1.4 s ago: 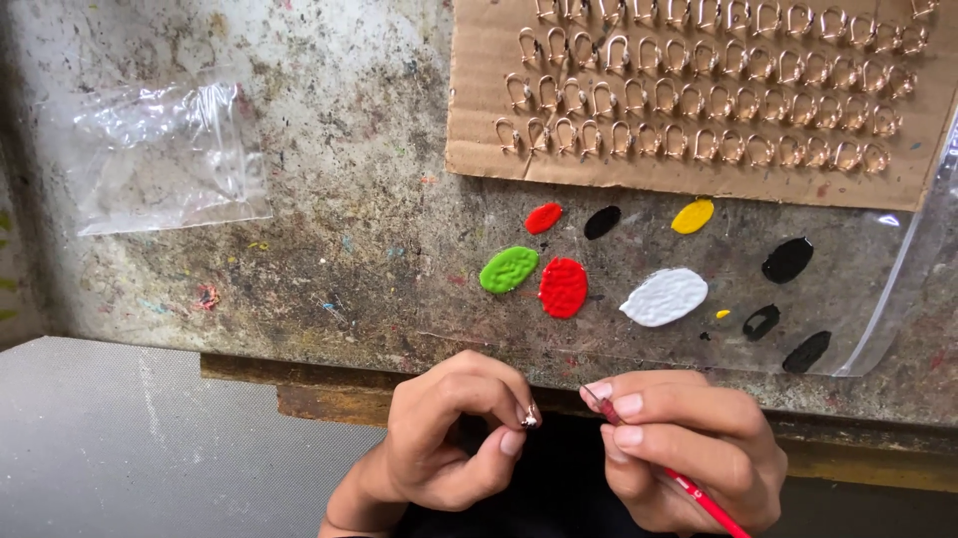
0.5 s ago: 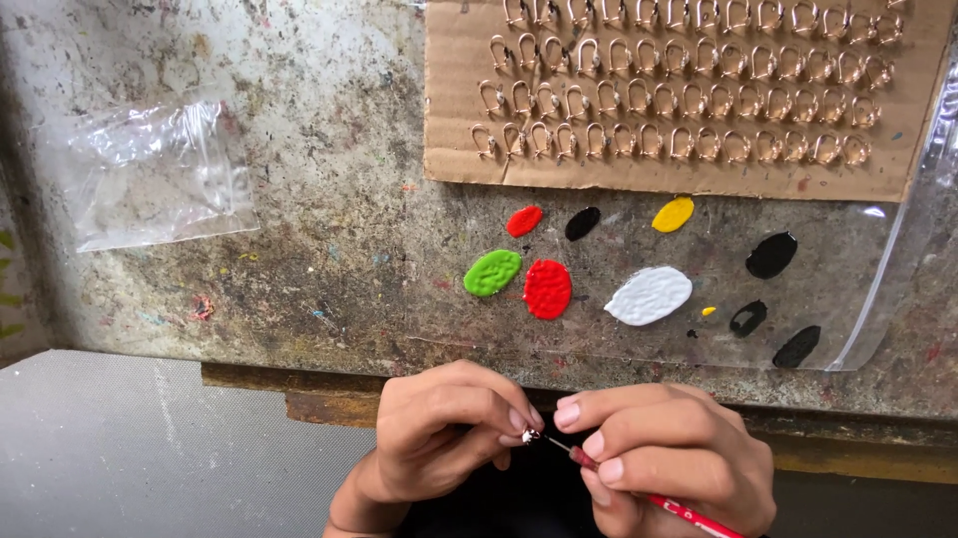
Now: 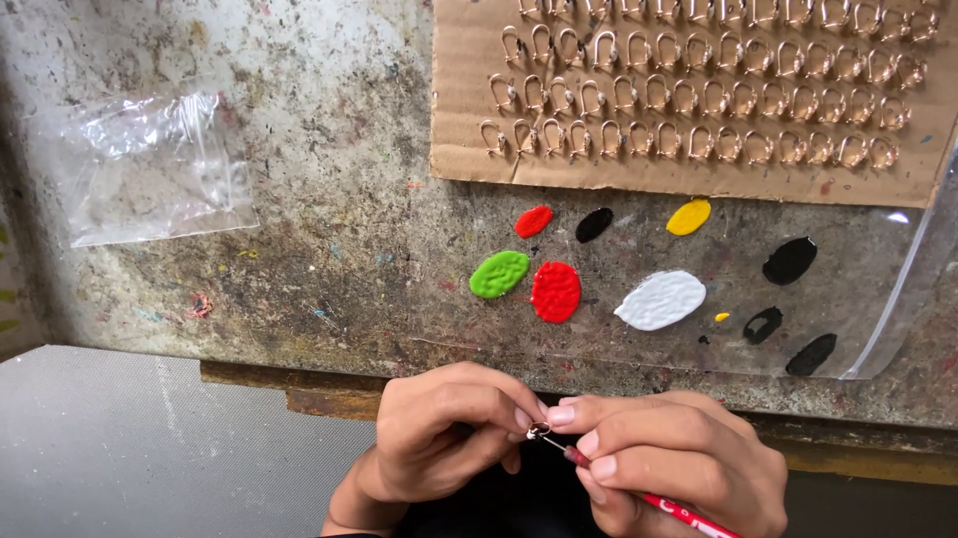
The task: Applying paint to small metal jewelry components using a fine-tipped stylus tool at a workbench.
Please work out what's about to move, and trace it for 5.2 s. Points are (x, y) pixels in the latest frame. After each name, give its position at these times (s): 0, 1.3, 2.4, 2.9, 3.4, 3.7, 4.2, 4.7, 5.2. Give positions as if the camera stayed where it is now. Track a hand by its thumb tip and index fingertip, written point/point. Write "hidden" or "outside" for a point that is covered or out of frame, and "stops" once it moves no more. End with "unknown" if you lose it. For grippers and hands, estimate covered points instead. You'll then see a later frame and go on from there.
red and white fine-tipped stylus: (650, 498) (639, 496) (638, 497) (638, 496) (643, 496) (616, 437) (638, 498) outside (665, 524)
small metal jewelry clip: (537, 432) (537, 431) (537, 430) (538, 430) (539, 430) (539, 430) (546, 454) (526, 455) (529, 460)
left hand: (516, 419)/(519, 425) (516, 420)/(521, 421) (517, 420)/(520, 421) (517, 420)/(520, 421) (516, 422)/(522, 423) (524, 429)/(523, 428) (532, 449)/(530, 446) (509, 436)/(512, 447) (522, 446)/(525, 444)
right hand: (589, 475)/(598, 469) (585, 480)/(597, 472) (585, 477)/(596, 478) (586, 477)/(598, 473) (592, 476)/(607, 474) (598, 467)/(600, 457) (570, 424)/(555, 429) (585, 477)/(573, 469) (589, 502)/(604, 493)

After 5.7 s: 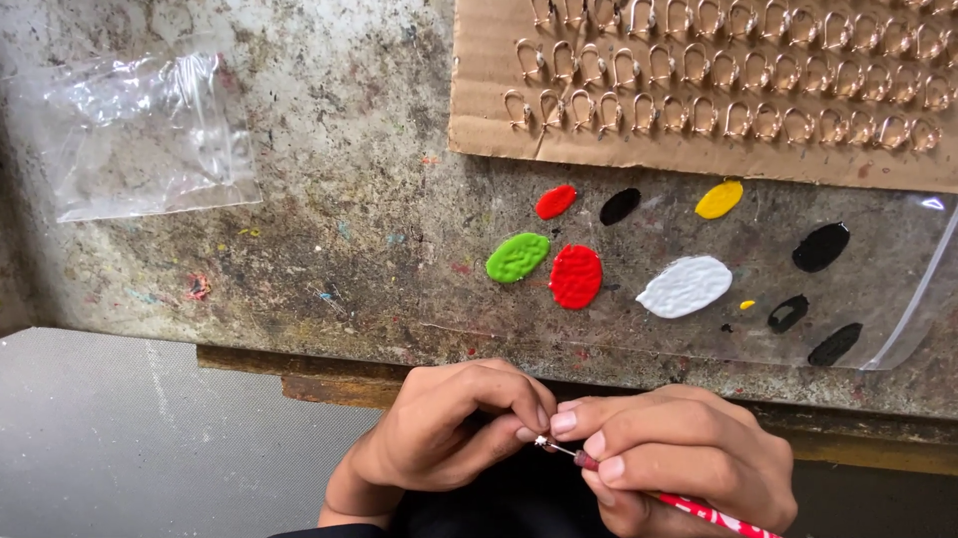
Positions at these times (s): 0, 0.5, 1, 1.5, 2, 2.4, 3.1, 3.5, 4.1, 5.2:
red and white fine-tipped stylus: (674, 501) (668, 497) (666, 497) (666, 497) (666, 496) (667, 498) (691, 498) (692, 501) (708, 517) (668, 502)
left hand: (535, 427)/(537, 421) (533, 429)/(537, 423) (532, 428)/(538, 423) (532, 427)/(536, 425) (533, 426)/(536, 425) (534, 428)/(538, 426) (537, 452)/(524, 449) (537, 455)/(531, 450) (532, 436)/(536, 440) (532, 424)/(532, 425)
right hand: (594, 475)/(605, 471) (590, 475)/(604, 470) (590, 477)/(605, 471) (593, 484)/(604, 470) (593, 482)/(605, 470) (594, 484)/(606, 471) (614, 461)/(639, 456) (613, 461)/(636, 458) (623, 501)/(629, 484) (595, 490)/(605, 475)

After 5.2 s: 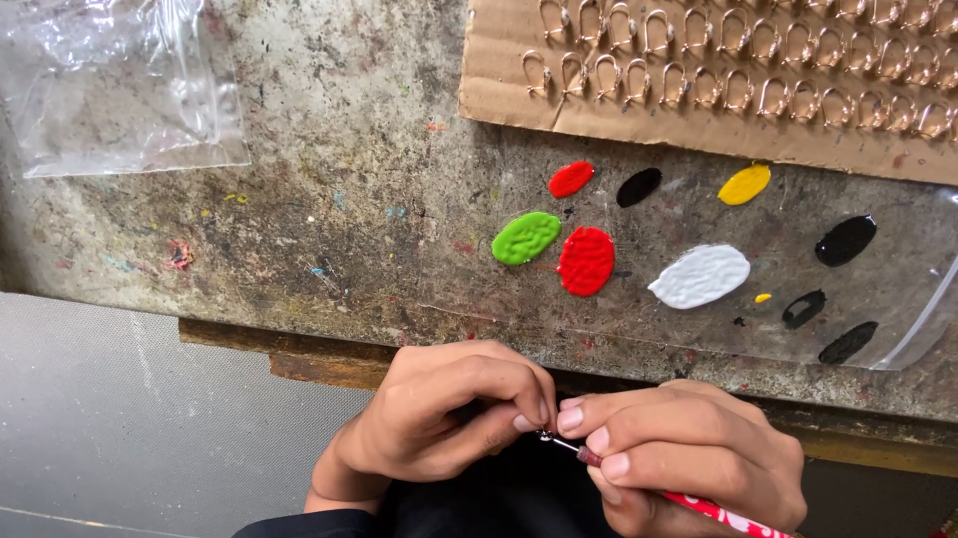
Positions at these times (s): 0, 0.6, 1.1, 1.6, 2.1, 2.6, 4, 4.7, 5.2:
red and white fine-tipped stylus: (677, 499) (675, 496) (676, 499) (675, 498) (674, 496) (674, 496) (728, 507) outside outside
small metal jewelry clip: (545, 433) (546, 433) (546, 434) (546, 433) (545, 433) (546, 434) (562, 434) (572, 449) (557, 448)
left hand: (536, 413)/(535, 414) (533, 411)/(534, 416) (533, 410)/(534, 416) (533, 411)/(534, 415) (533, 411)/(534, 416) (532, 410)/(533, 416) (543, 413)/(550, 418) (544, 425)/(545, 443) (544, 428)/(546, 436)
right hand: (600, 484)/(611, 468) (602, 489)/(610, 467) (601, 494)/(609, 468) (602, 493)/(610, 468) (602, 494)/(607, 469) (600, 492)/(607, 467) (649, 459)/(682, 459) (694, 502)/(718, 485) (645, 491)/(658, 504)

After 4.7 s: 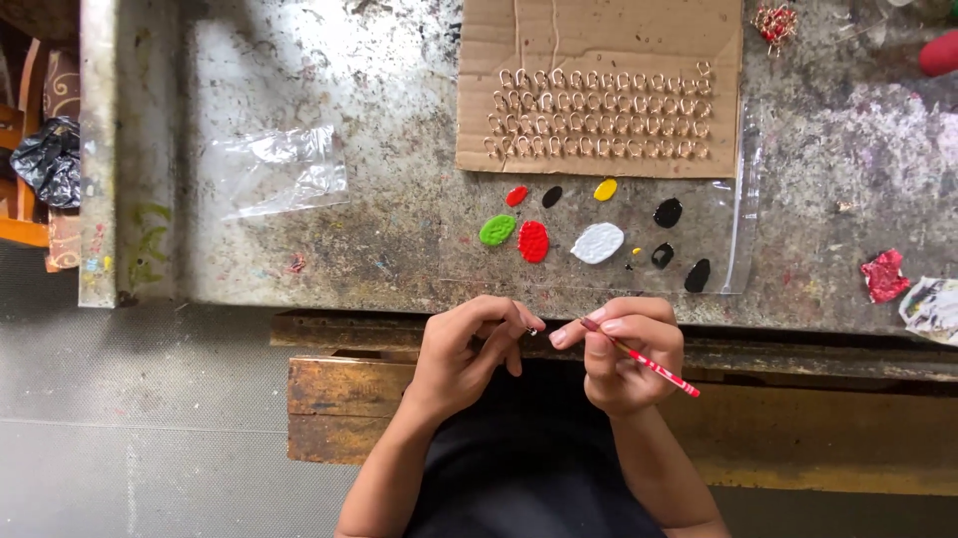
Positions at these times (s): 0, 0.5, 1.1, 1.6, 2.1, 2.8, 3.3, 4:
red and white fine-tipped stylus: (638, 357) (616, 360) (602, 351) (597, 343) (595, 343) (592, 342) (601, 349) (598, 350)
right hand: (599, 336)/(611, 329) (573, 339)/(581, 344) (555, 339)/(569, 340) (551, 333)/(562, 334) (549, 340)/(561, 333) (549, 341)/(562, 334) (562, 344)/(573, 339) (555, 342)/(568, 334)

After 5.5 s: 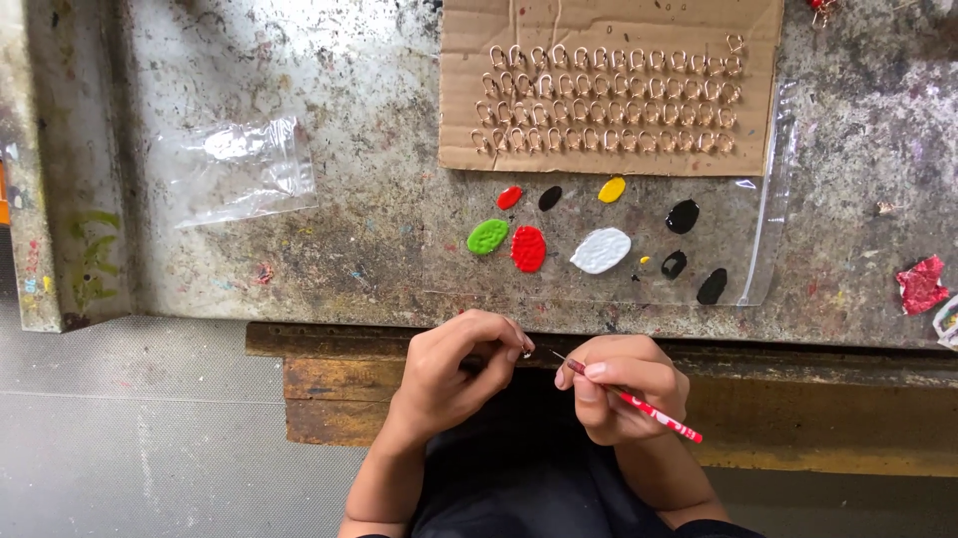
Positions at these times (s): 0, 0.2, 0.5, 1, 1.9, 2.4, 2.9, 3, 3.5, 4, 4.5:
red and white fine-tipped stylus: (630, 399) (629, 397) (628, 398) (627, 396) (742, 391) outside outside (948, 356) outside (778, 398) (759, 398)
small metal jewelry clip: (527, 354) (526, 354) (527, 353) (528, 349) (537, 350) (529, 354) (533, 352) (530, 355) (528, 349) (478, 177) (710, 2)
left hand: (515, 343)/(516, 345) (516, 343)/(518, 344) (515, 339)/(517, 344) (517, 339)/(515, 342) (523, 341)/(524, 346) (519, 350)/(515, 347) (521, 347)/(514, 346) (519, 349)/(515, 352) (515, 345)/(515, 345) (458, 199)/(470, 195) outside/(692, 14)
right hand: (586, 373)/(595, 373) (586, 373)/(596, 373) (584, 373)/(595, 374) (584, 372)/(594, 371) (755, 454)/(750, 347) outside outside outside outside/(899, 404) (777, 376)/(797, 391) (756, 374)/(769, 386)

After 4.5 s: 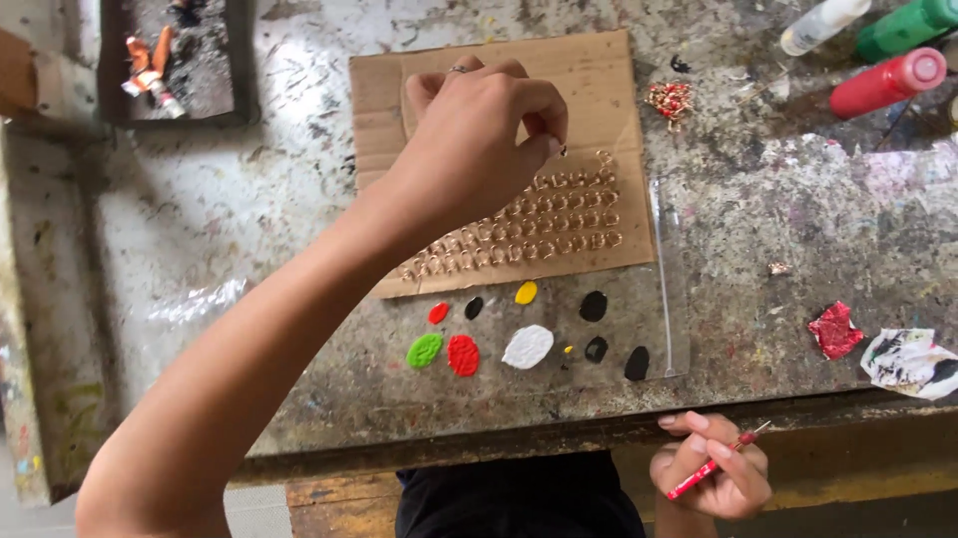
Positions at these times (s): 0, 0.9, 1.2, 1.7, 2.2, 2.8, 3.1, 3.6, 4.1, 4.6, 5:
red and white fine-tipped stylus: (714, 463) (717, 466) (716, 467) (714, 468) (715, 468) (724, 458) (729, 460) (892, 415) (810, 288) (345, 448) (403, 463)
small metal jewelry clip: (561, 149) (592, 153) stops
small metal jewelry clip: (778, 269) (778, 269) (778, 269) (778, 269) (778, 269) (778, 269) (778, 269) (778, 269) (774, 265) (538, 331) (323, 390)
left hand: (536, 134)/(555, 154) (571, 142)/(585, 152) (572, 150)/(583, 150) (576, 153)/(585, 148) (565, 103)/(574, 127) (380, 400)/(379, 376) (289, 446)/(282, 429) (300, 449)/(296, 433) (302, 452)/(302, 431) (298, 448)/(299, 431) (313, 423)/(291, 410)
right hand: (708, 438)/(720, 450) (707, 440)/(718, 450) (709, 442)/(718, 451) (710, 444)/(720, 455) (711, 441)/(717, 452) (716, 436)/(729, 446) (713, 437)/(735, 444) (831, 362)/(855, 362) (778, 273)/(779, 262) (332, 438)/(316, 428) (368, 444)/(354, 433)

